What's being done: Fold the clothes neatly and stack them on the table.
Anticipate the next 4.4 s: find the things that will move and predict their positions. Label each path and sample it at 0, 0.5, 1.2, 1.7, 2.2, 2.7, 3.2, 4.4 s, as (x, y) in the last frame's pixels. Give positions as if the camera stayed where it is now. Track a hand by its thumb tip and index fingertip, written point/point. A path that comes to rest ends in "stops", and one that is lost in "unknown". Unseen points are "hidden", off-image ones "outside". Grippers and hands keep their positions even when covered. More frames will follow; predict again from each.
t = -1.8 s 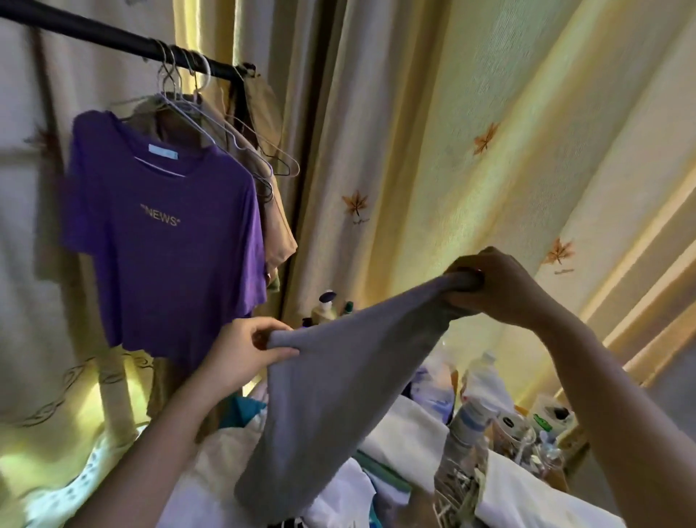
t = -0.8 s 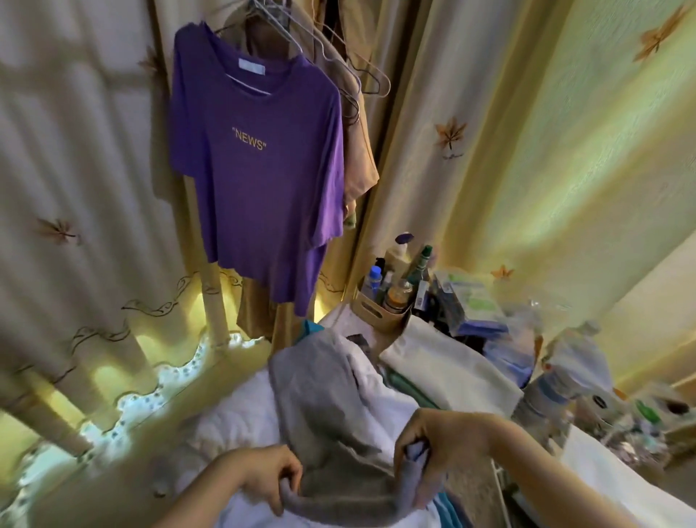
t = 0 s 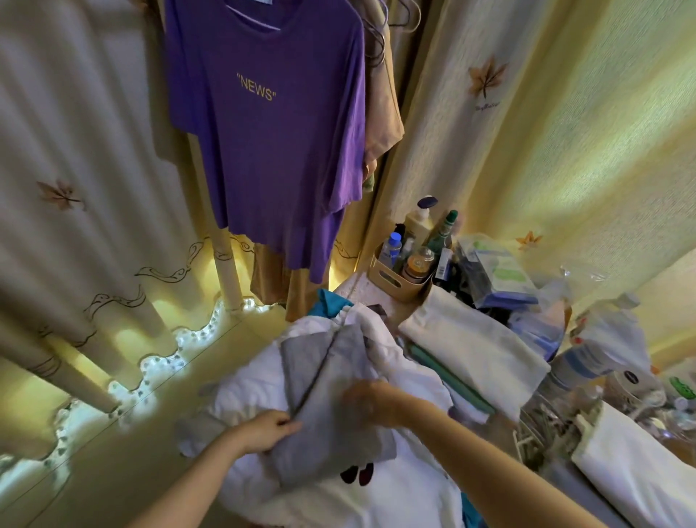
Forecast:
gray garment: (326, 408) (324, 393) (315, 338) (326, 352) (490, 297) (490, 339) (503, 350) (503, 350)
white T-shirt with dark print: (348, 490) (348, 490) (348, 490) (348, 490) (348, 490) (348, 490) (351, 424) (384, 364)
left hand: (302, 423)/(288, 436) (285, 433)/(283, 439) (297, 353)/(289, 355) (314, 359)/(298, 372) (467, 309)/(461, 299) (443, 341)/(437, 339) (433, 398)/(436, 390) (520, 307)/(514, 306)
right hand: (358, 417)/(348, 392) (363, 420)/(362, 412) (347, 329)/(347, 319) (350, 351)/(360, 370) (521, 316)/(517, 321) (499, 369)/(519, 374) (465, 427)/(462, 423) (479, 376)/(475, 379)

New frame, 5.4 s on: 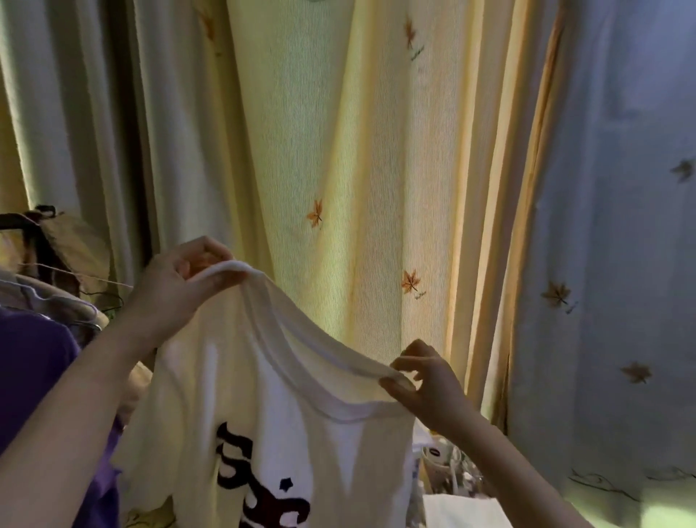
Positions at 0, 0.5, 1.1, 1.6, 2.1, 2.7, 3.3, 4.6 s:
white T-shirt with dark print: (272, 435) (311, 446) (294, 443) (316, 490) outside outside (310, 501) (344, 451)
left hand: (244, 269)/(240, 265) (215, 274)/(212, 276) (158, 255)/(180, 267) (285, 389)/(296, 409) (306, 443)/(319, 434) (299, 495)/(308, 462) (278, 468)/(282, 471) (258, 463)/(256, 469)
right hand: (380, 379)/(382, 377) (418, 367)/(396, 344) (451, 254)/(437, 273) (326, 378)/(323, 410) (305, 441)/(313, 456) (296, 483)/(309, 490) (293, 372)/(317, 381) (368, 294)/(386, 308)

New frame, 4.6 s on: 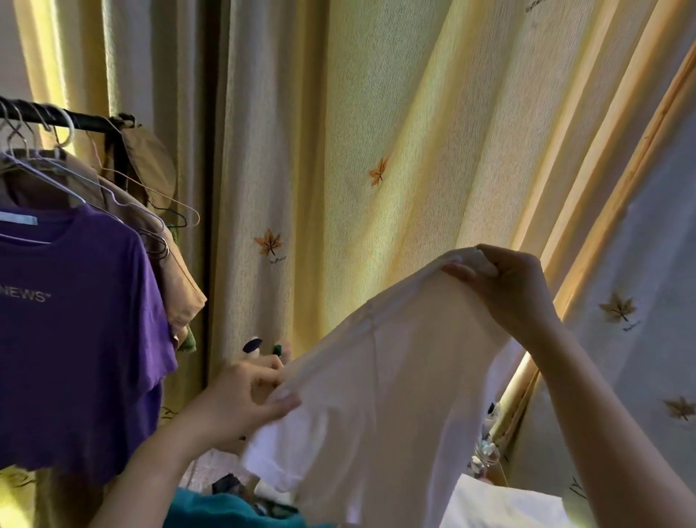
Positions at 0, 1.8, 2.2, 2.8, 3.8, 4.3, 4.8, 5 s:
white T-shirt with dark print: (386, 408) (301, 394) (318, 405) (330, 428) (213, 449) (239, 402) outside outside
left hand: (303, 398)/(300, 403) (214, 410)/(238, 403) unknown
right hand: (449, 261)/(460, 280) (404, 258)/(407, 245) (424, 245)/(421, 242) (409, 256)/(406, 253) (287, 251)/(291, 259) (289, 287)/(281, 294) outside outside/(190, 527)

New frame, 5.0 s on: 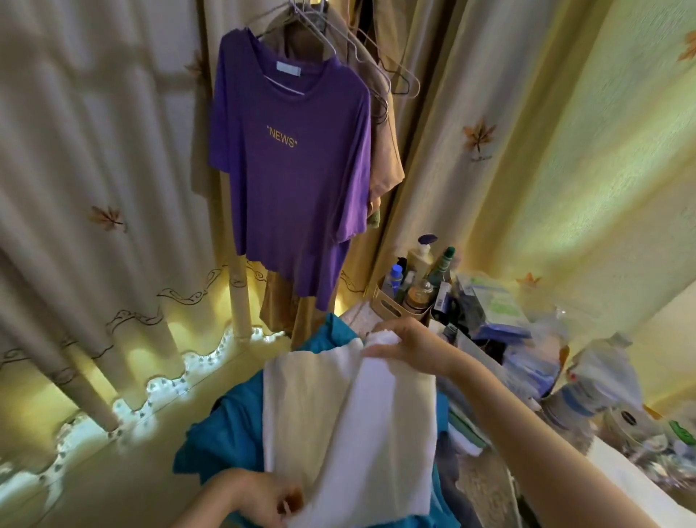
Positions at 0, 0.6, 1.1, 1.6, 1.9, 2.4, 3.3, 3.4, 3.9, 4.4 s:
white T-shirt with dark print: (348, 435) (321, 419) (303, 409) (311, 376) (312, 379) (437, 290) (550, 333) stops
teal T-shirt with cherry print: (237, 430) (237, 430) (237, 430) (237, 430) (237, 430) (237, 430) (367, 445) (362, 441) (377, 407) (497, 287)
left hand: (285, 505)/(290, 498) (303, 466)/(309, 468) (273, 453)/(282, 457) (282, 401)/(251, 387) (295, 406)/(280, 411) (409, 325)/(405, 302) (420, 436)/(425, 406) (423, 423)/(425, 406) (440, 329)/(459, 330) (461, 48)/(481, 50)
right hand: (361, 352)/(359, 341) (383, 510)/(363, 450) (382, 473)/(382, 478) (371, 411)/(386, 420) (358, 413)/(380, 440) (484, 373)/(490, 381) (442, 526)/(462, 511) outside/(463, 509) (468, 481)/(456, 471) outside

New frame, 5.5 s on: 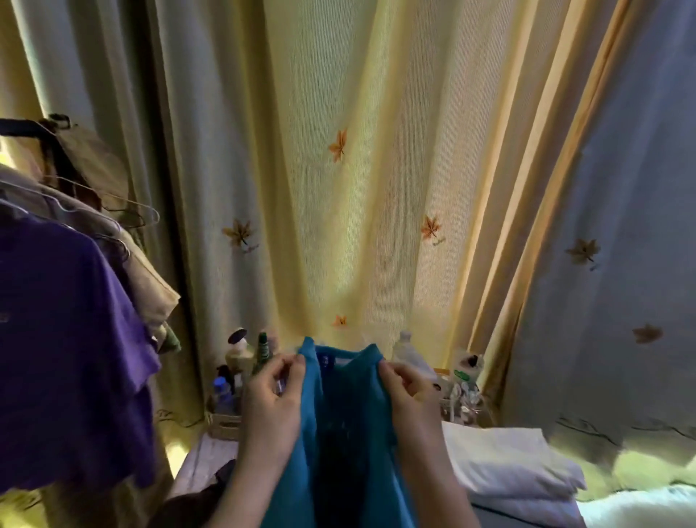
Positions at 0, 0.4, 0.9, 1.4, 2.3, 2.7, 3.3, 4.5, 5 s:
teal T-shirt with cherry print: (339, 446) (329, 482) (329, 480) (325, 471) (338, 277) (364, 303) (390, 316) (360, 314) (350, 344)
left hand: (302, 358)/(315, 362) (332, 386)/(331, 381) (347, 406)/(337, 391) (327, 408)/(337, 393) (356, 338)/(342, 317) (347, 389)/(333, 355) (345, 383)/(345, 380) (194, 347)/(236, 311) (300, 450)/(296, 368)
right hand: (374, 364)/(364, 373) (340, 387)/(340, 393) (340, 392)/(336, 406) (334, 386)/(345, 396) (367, 104)/(404, 114) (395, 132)/(431, 139) (399, 149)/(437, 158) (440, 151)/(453, 162) (413, 164)/(423, 171)

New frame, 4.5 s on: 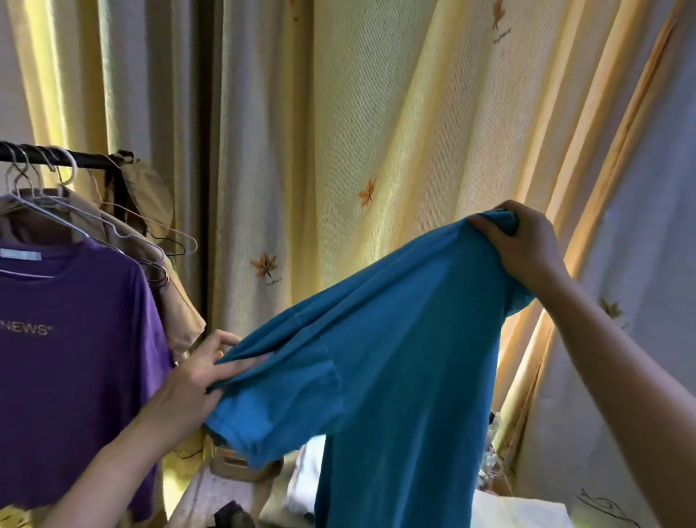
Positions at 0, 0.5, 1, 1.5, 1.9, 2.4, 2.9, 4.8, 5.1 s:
teal T-shirt with cherry print: (402, 370) (396, 397) (426, 409) (428, 405) (420, 409) (405, 422) (391, 430) (409, 427) (408, 433)
left hand: (223, 380)/(271, 349) (316, 501)/(323, 412) (391, 435)/(395, 429) (413, 479)/(402, 450) (374, 472)/(366, 452) (336, 448)/(326, 450) (322, 448)/(294, 443) outside outside
right hand: (473, 215)/(485, 225) (448, 225)/(457, 232) (437, 244)/(445, 244) (437, 252)/(444, 252) (440, 260)/(447, 259) (441, 265)/(448, 265) (435, 270)/(443, 270) (436, 275)/(446, 276) (439, 283)/(448, 283)

